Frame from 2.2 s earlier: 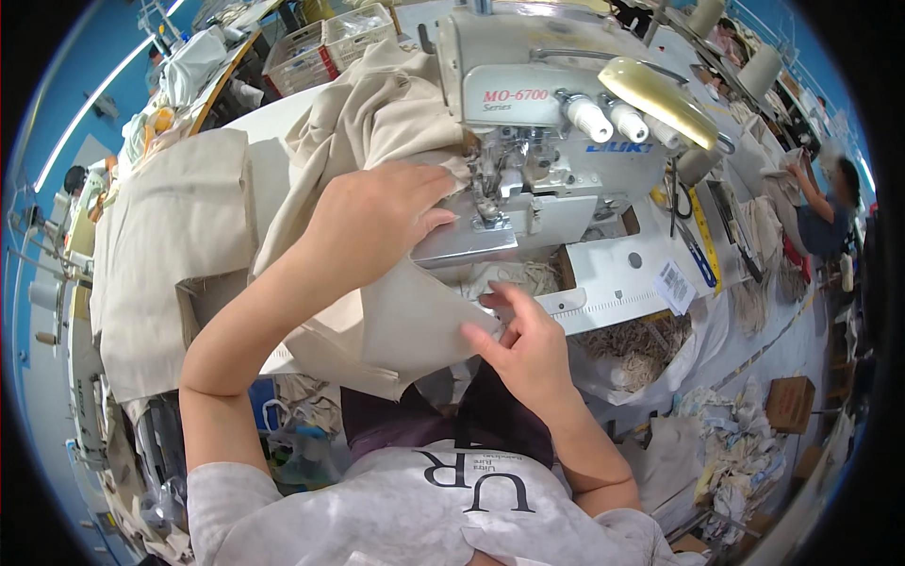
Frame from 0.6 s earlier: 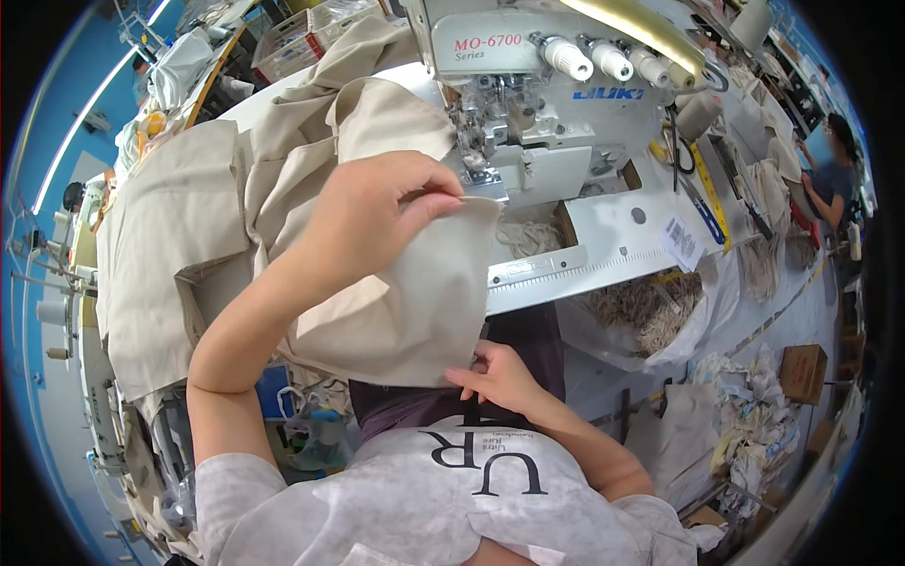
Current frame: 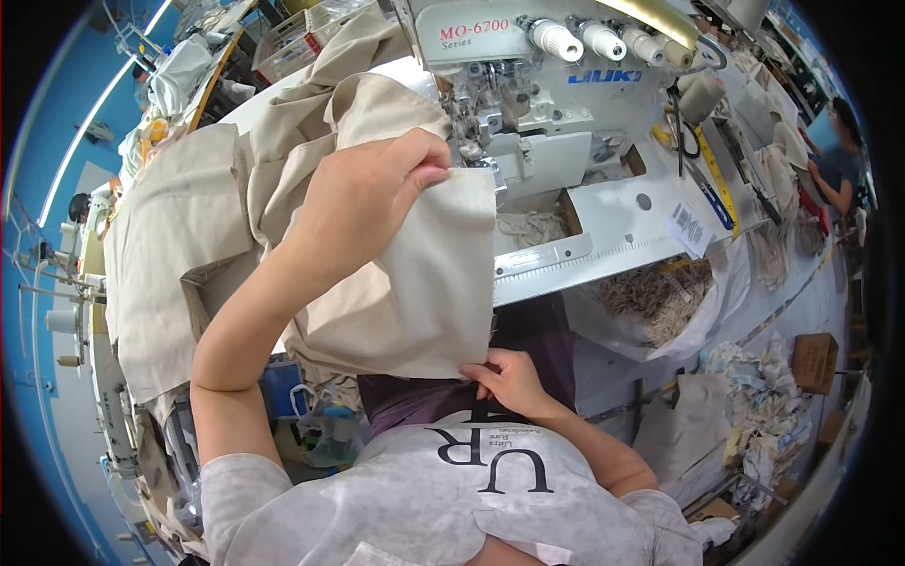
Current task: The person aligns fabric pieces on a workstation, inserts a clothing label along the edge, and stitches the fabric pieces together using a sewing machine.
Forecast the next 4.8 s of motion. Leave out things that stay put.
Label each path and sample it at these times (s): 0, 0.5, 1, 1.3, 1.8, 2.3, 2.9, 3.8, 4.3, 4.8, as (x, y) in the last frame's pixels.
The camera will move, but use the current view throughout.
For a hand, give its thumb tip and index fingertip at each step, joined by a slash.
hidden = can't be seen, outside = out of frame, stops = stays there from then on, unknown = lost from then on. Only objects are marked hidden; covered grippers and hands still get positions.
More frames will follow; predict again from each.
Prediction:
beige partly sewn garment: (389, 255) (396, 252) (408, 261) (405, 257) (402, 264) (405, 260) (394, 255) (408, 259) (402, 256) (396, 260)
left hand: (442, 182)/(438, 157) (433, 177)/(432, 162) (436, 180)/(435, 169) (434, 179)/(444, 167) (432, 182)/(440, 165) (428, 179)/(434, 159) (441, 194)/(429, 181) (418, 176)/(452, 167) (417, 180)/(455, 171) (437, 177)/(457, 167)
right hand: (463, 370)/(463, 371) (472, 370)/(481, 370) (472, 372)/(482, 376) (473, 364)/(471, 374) (469, 371)/(472, 367) (465, 367)/(471, 369) (479, 370)/(476, 371) (478, 368)/(482, 370) (490, 365)/(490, 368) (498, 374)/(501, 375)

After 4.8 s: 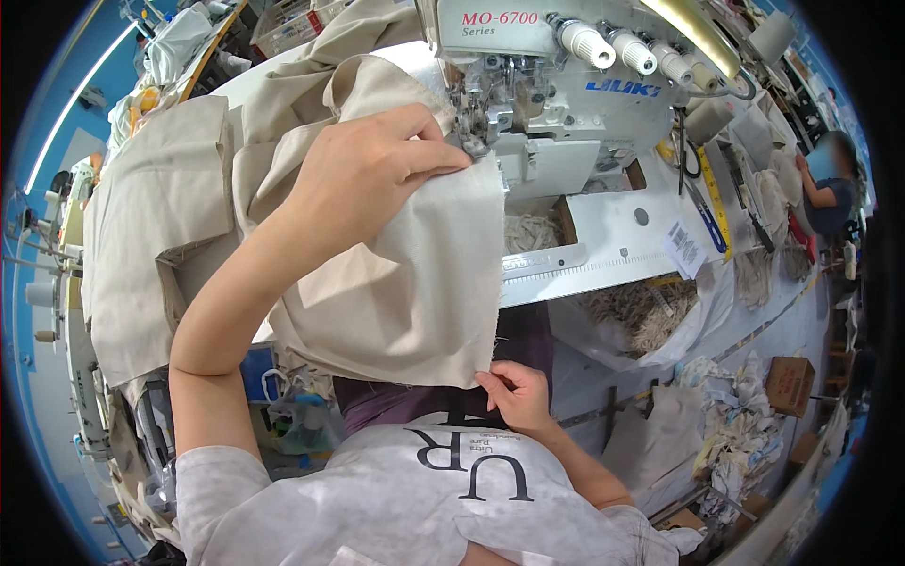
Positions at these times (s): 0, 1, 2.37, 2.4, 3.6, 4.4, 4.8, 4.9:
beige partly sewn garment: (382, 252) (386, 188) (363, 137) (365, 136) (352, 139) (393, 67) (426, 36) (426, 36)
left hand: (434, 168)/(456, 160) (410, 62)/(420, 60) (422, 242)/(457, 213) (421, 241)/(457, 213) (295, 253)/(279, 199) (281, 132)/(280, 106) (313, 213)/(318, 188) (301, 236)/(306, 207)
right hand: (478, 375)/(480, 375) (485, 301)/(489, 292) (500, 234)/(489, 205) (501, 233)/(489, 204) unknown

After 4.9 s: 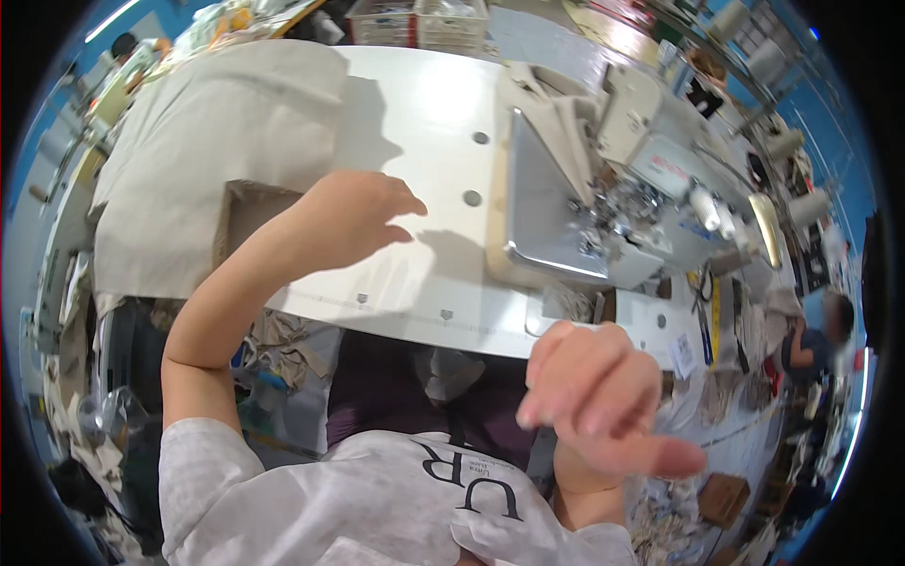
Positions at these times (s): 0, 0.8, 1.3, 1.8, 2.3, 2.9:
beige cut fabric panel: (215, 146) (204, 154) (196, 168) (219, 171) (210, 168) (205, 167)
left hand: (402, 237)/(414, 213) (266, 191)/(277, 166) (263, 221)/(276, 192) (223, 213)/(239, 180) (236, 132)/(240, 116) (232, 129)/(234, 114)
right hand: (728, 468)/(612, 442) (783, 244)/(702, 194) (361, 66)/(367, 71) (336, 87)/(347, 86) (304, 95)/(296, 87) (264, 126)/(265, 98)

